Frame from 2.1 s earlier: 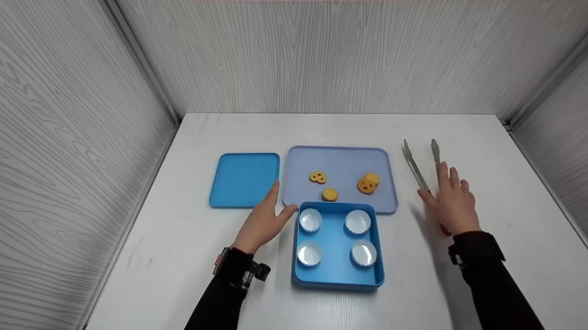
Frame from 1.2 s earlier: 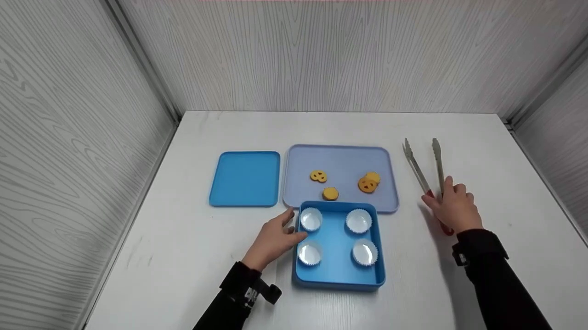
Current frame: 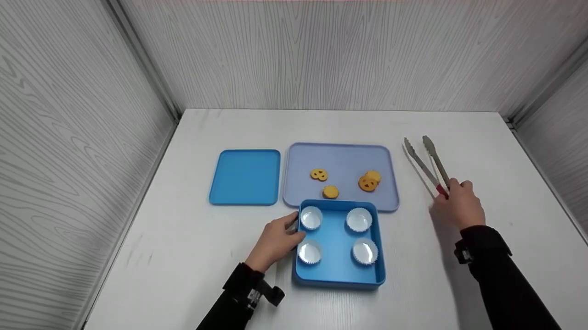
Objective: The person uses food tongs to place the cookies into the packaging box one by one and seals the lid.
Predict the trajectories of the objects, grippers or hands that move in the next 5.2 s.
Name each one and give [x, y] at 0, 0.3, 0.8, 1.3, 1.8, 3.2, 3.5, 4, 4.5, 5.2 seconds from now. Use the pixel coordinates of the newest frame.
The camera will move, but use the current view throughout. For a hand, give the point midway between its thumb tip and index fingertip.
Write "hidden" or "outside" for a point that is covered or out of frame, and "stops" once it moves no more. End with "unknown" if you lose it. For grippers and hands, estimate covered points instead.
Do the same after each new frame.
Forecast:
metal tongs with red handle: [437, 177] [430, 172] [421, 188] [420, 199] [419, 199] [420, 197] [420, 200] [424, 215] [424, 226] [421, 227]
chocolate chip cookie: [367, 184] [367, 184] [367, 184] [367, 184] [367, 184] [367, 178] [362, 181] [361, 202] [361, 219] [359, 220]
right hand: [440, 188] [435, 188] [439, 199] [441, 207] [435, 204] [441, 204] [442, 207] [453, 221] [451, 229] [440, 227]

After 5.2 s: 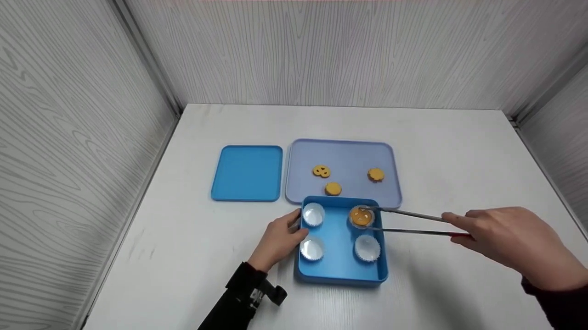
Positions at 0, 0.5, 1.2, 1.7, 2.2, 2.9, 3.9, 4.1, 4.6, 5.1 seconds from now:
metal tongs with red handle: [424, 225] [423, 224] [429, 207] [431, 195] [432, 190] [424, 194] [420, 196] stops
right hand: [443, 225] [445, 225] [451, 212] [454, 206] [454, 206] [445, 216] [437, 216] [438, 215] [436, 213] [434, 207]

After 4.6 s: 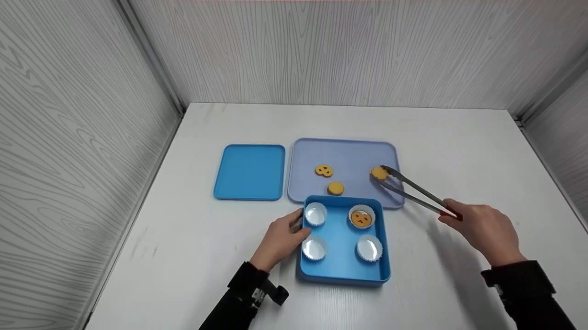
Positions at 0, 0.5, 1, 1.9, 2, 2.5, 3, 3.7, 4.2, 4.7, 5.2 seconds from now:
metal tongs with red handle: [423, 196] [420, 193] [407, 195] [377, 222] [375, 223] [370, 222] [370, 222] [371, 222] [378, 221] [389, 196] [386, 193]
flower-shaped yellow cookie: [379, 173] [375, 168] [358, 169] [320, 207] [318, 210] [316, 212] [316, 213] stops
right hand: [439, 213] [437, 207] [427, 208] [398, 226] [396, 227] [390, 227] [389, 227] [392, 226] [399, 225] [409, 206] [406, 201]

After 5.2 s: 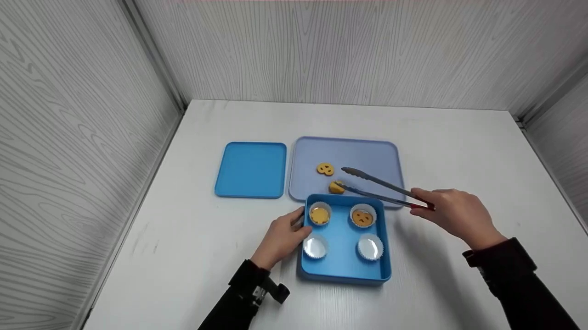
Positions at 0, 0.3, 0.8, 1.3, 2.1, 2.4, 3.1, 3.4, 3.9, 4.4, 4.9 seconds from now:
metal tongs with red handle: [388, 192] [386, 192] [389, 188] [396, 179] [392, 194] [392, 193] [391, 192] [391, 192] [399, 189] [409, 194] [425, 206]
round yellow sandwich cookie: [336, 187] [336, 187] [341, 184] [349, 180] [349, 180] [349, 180] [349, 179] [349, 179] [353, 172] [358, 175] [363, 188]
right hand: [408, 201] [406, 200] [410, 196] [417, 196] [416, 207] [414, 205] [413, 204] [413, 204] [418, 201] [431, 206] [450, 214]

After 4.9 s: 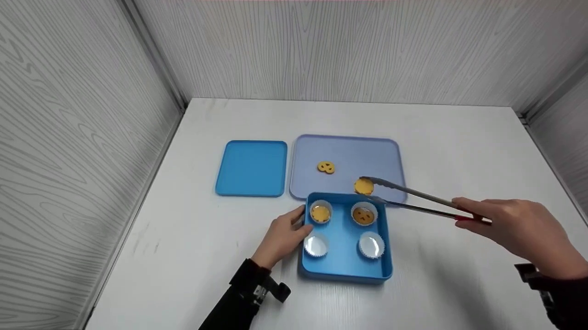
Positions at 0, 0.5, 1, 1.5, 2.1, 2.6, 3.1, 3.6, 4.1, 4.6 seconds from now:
metal tongs with red handle: [426, 204] [439, 224] [439, 241] [429, 248] [424, 250] [425, 250] [426, 231] [426, 203] [415, 187] [399, 182]
round yellow sandwich cookie: [364, 186] [371, 215] [372, 236] [371, 244] [366, 244] stops
right hand: [452, 212] [465, 227] [462, 245] [459, 254] [454, 257] [458, 262] [451, 236] [447, 209] [438, 201] [418, 194]

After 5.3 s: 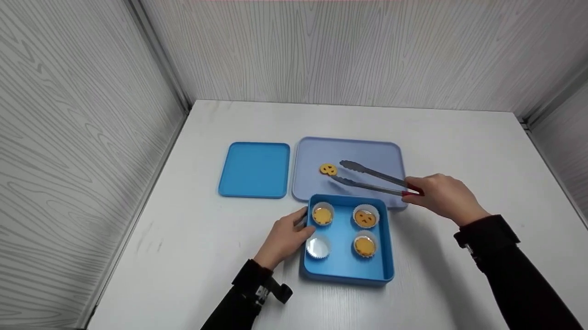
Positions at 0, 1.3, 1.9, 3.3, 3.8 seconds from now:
metal tongs with red handle: [383, 182] [366, 177] [366, 176] [384, 195] [380, 217]
pretzel-shaped cookie: [328, 170] [329, 167] [332, 167] [339, 184] [333, 211]
right hand: [400, 193] [384, 185] [386, 184] [413, 203] [415, 221]

